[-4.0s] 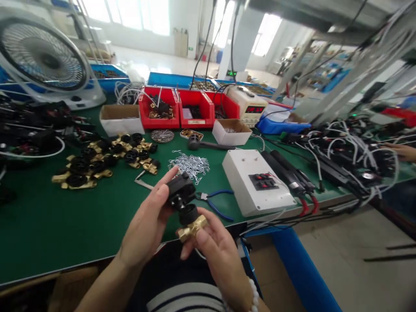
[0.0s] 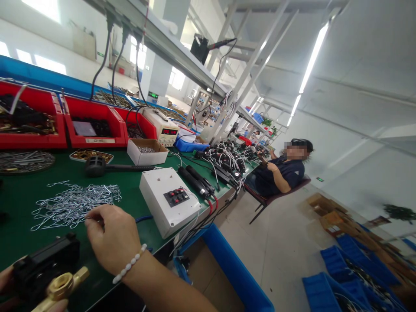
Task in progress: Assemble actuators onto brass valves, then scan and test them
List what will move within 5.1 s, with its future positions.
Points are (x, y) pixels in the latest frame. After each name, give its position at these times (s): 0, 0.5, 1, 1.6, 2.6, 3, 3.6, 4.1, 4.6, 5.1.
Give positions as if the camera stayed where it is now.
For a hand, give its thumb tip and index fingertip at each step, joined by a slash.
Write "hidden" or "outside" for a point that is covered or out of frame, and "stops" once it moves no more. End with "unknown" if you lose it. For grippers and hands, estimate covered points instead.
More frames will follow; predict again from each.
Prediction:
brass valve with black collar: hidden hidden hidden (64, 286) (59, 294) (64, 284) (59, 285) (64, 285) (65, 288) (65, 289)
black actuator with white cable: hidden hidden hidden (54, 259) (51, 260) (59, 253) (54, 253) (61, 251) (64, 253) (63, 254)
blue-handled cutting pliers: (143, 218) (143, 218) (143, 218) (143, 218) (143, 218) (125, 234) (166, 196) (176, 183) (166, 203) (113, 250)
silver wire retaining clip: (86, 218) (90, 235) (64, 261) (47, 272) (31, 290) (55, 268) (52, 268) (58, 265) (59, 268) (57, 272)
right hand: (85, 220)/(83, 216) (87, 227)/(100, 223) (67, 252)/(77, 242) (67, 253)/(54, 259) (62, 258)/(46, 263) (117, 254)/(119, 232) (145, 221)/(144, 212) (139, 208)/(137, 202) (130, 220)/(123, 216) (119, 241)/(109, 242)

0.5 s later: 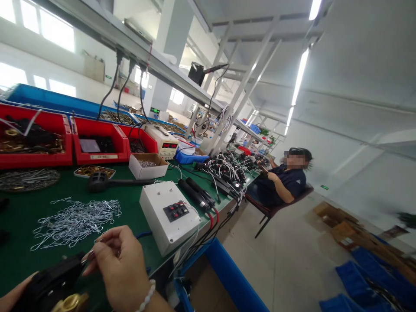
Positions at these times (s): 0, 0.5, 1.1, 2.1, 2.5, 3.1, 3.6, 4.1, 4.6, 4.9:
brass valve with black collar: hidden hidden outside outside (56, 311) outside outside outside stops
black actuator with white cable: hidden hidden (48, 282) (46, 284) (55, 275) (50, 276) (57, 274) stops
blue-handled cutting pliers: (144, 235) (144, 235) (144, 235) (144, 235) (122, 253) (165, 211) (175, 198) (165, 219) (109, 272) (163, 232)
silver wire retaining clip: (87, 256) (60, 284) (41, 297) outside (49, 293) (46, 293) (53, 289) (52, 293) (51, 297) (50, 299)
right hand: (85, 247)/(98, 242) (64, 274)/(74, 263) (63, 275)/(49, 282) (58, 281)/(41, 287) (113, 276)/(116, 251) (143, 238)/(142, 229) (137, 225)/(135, 219) (128, 238)/(121, 234) (115, 261)/(105, 262) (145, 250)/(144, 239)

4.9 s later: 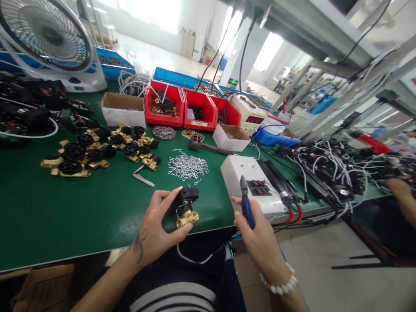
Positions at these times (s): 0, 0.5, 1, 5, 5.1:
blue-handled cutting pliers: (246, 204) (234, 220) (221, 228) (239, 200) (225, 205)
right hand: (236, 210)/(232, 201) (230, 226)/(227, 208) (222, 236)/(217, 218) (208, 217)/(215, 189) (214, 222)/(215, 200)

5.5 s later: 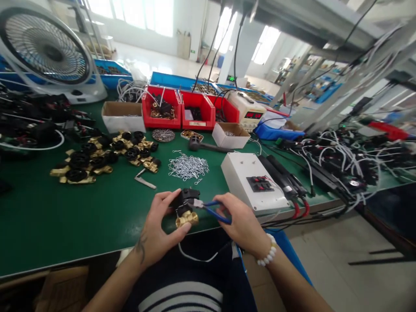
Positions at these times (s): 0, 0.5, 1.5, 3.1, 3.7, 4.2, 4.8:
brass valve with black collar: (187, 218) (187, 219) (187, 220) (186, 229) (190, 220) stops
blue-handled cutting pliers: (211, 209) (232, 202) (205, 212) (191, 220) (270, 202) (220, 212) (240, 207)
left hand: (186, 219)/(181, 191) (186, 222)/(181, 191) (188, 223)/(182, 191) (187, 225)/(182, 213) stops
right hand: (221, 211)/(215, 205) (226, 202)/(220, 199) (222, 210)/(212, 210) (190, 231)/(186, 214) (241, 202)/(238, 196) (229, 207)/(220, 204) (232, 204)/(226, 198)

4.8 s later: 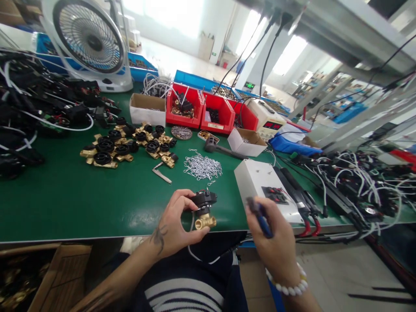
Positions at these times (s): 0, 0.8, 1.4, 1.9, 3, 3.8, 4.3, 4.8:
blue-handled cutting pliers: (259, 216) (271, 209) (222, 221) (214, 225) (233, 220) (263, 214) (225, 216) (223, 214)
right hand: (250, 211)/(245, 204) (255, 206)/(252, 201) (236, 223)/(227, 221) (206, 231)/(200, 208) (243, 219)/(233, 215) (249, 210)/(244, 204) (244, 216)/(234, 213) (241, 212)/(230, 209)

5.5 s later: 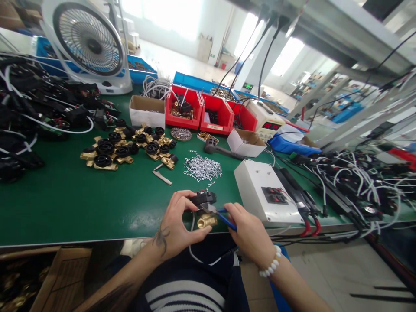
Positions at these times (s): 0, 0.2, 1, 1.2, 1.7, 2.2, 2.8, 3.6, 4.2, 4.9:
brass valve with black collar: (207, 221) (207, 220) (207, 220) (204, 220) (223, 225) (231, 240) (221, 236) (199, 218) (200, 218) (182, 205)
black actuator with white cable: (204, 198) (205, 199) (205, 199) (203, 199) (218, 199) (230, 207) (219, 206) (199, 200) (199, 199) (184, 188)
blue-handled cutting pliers: (218, 214) (254, 214) (247, 214) (216, 211) hidden hidden hidden (228, 203) (246, 211) (221, 205)
left hand: (204, 224)/(195, 212) (204, 224)/(196, 212) (205, 223)/(196, 209) (204, 222)/(195, 207) (223, 228)/(215, 208) (221, 222)/(226, 224) (214, 220)/(215, 218) (201, 220)/(189, 210) (201, 222)/(189, 211) (184, 205)/(173, 201)
right hand: (239, 215)/(227, 213) (245, 207)/(240, 202) (240, 208)/(233, 204) (225, 212)/(217, 207) (233, 208)/(226, 184) (239, 220)/(239, 188) (224, 210)/(225, 192) (235, 200)/(221, 206) (238, 212)/(228, 203) (218, 209)/(225, 196)

